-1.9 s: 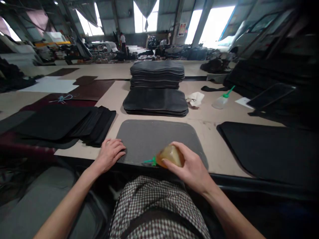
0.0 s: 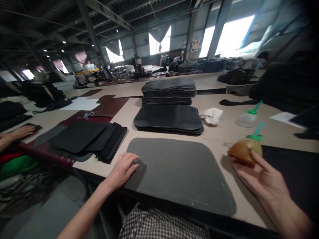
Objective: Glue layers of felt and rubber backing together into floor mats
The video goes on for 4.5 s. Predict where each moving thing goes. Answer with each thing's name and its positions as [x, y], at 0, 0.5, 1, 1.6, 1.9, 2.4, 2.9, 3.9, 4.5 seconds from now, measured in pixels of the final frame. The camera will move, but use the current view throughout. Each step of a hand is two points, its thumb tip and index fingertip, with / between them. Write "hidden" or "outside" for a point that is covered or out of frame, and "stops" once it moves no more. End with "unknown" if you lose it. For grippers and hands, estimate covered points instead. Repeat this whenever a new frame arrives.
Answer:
amber glue bottle with green nozzle: [245, 150] [236, 148] [227, 146] stops
black fabric strip: hidden [104, 141] [98, 144] [191, 236] [196, 221] [195, 179] [191, 175] [191, 173] [189, 172]
left hand: [136, 164]/[139, 159] [95, 155]/[99, 152] [92, 153]/[92, 148] [174, 225]/[172, 211] [176, 175]/[172, 180] [185, 144]/[182, 146] [183, 142]/[180, 142] [188, 153]/[185, 148] [187, 152]/[184, 147]

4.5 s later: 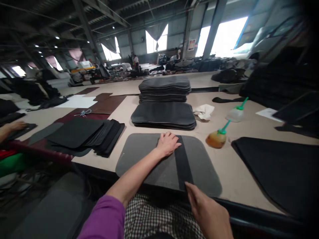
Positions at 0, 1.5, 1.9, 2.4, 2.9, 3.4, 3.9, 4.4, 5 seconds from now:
black fabric strip: hidden [103, 137] [99, 137] [111, 186] [140, 163] [144, 154] [143, 153] [139, 155] [143, 158]
left hand: [181, 145]/[178, 141] [91, 154]/[97, 145] [91, 145]/[93, 143] [96, 187]/[107, 181] [139, 135]/[139, 138] [146, 134]/[144, 134] [147, 135]/[147, 136] [145, 140]/[145, 138] [145, 139]/[145, 137]
right hand: [191, 192]/[186, 183] [171, 189]/[166, 182] [165, 186]/[160, 182] [118, 201]/[116, 173] [146, 171]/[145, 163] [145, 163]/[145, 163] [143, 166]/[144, 167] [140, 173]/[139, 173] [135, 190]/[138, 189]

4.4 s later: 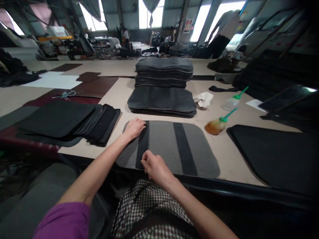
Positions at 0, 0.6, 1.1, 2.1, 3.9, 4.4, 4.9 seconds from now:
black fabric strip: [143, 143] [148, 147] [199, 149] [199, 149] hidden hidden hidden
black printed backing sheet: [279, 156] [279, 156] [279, 156] [316, 189] [163, 149] [159, 149] [163, 150]
right hand: [144, 161]/[143, 162] [140, 179]/[143, 178] [252, 170]/[257, 160] outside [213, 148]/[217, 152] stops

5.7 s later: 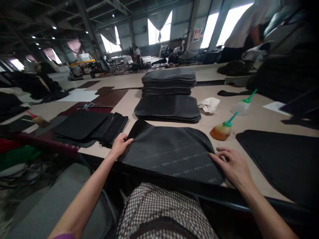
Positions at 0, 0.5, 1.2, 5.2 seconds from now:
black printed backing sheet: [169, 153] [172, 153] [171, 152] [168, 104]
left hand: [133, 139]/[129, 140] [133, 142]/[130, 142] [133, 140]/[131, 132] [138, 94]/[137, 96]

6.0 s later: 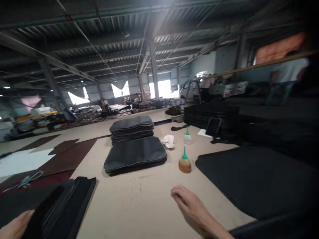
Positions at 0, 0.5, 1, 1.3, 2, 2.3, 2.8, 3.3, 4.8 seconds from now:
amber glue bottle with green nozzle: [185, 164] [185, 164] [185, 164] [185, 164] [184, 163] [171, 175] [120, 213] [111, 225] [185, 169]
plain black mat panel: hidden hidden [137, 216] [148, 222] [144, 217] stops
right hand: [176, 195]/[173, 198] [180, 198]/[175, 197] [193, 199]/[182, 194] [194, 216]/[191, 195] [178, 164]/[184, 158] [165, 184]/[164, 168] [112, 218]/[116, 200] outside/[99, 217] [180, 173]/[182, 163]

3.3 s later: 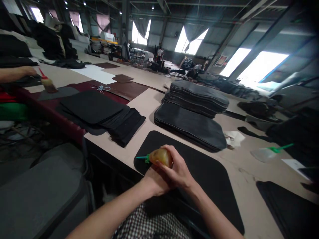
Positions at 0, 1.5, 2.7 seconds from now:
amber glue bottle with green nozzle: [160, 158] [259, 181] outside
right hand: [158, 161]/[161, 149] [256, 181]/[267, 175] outside

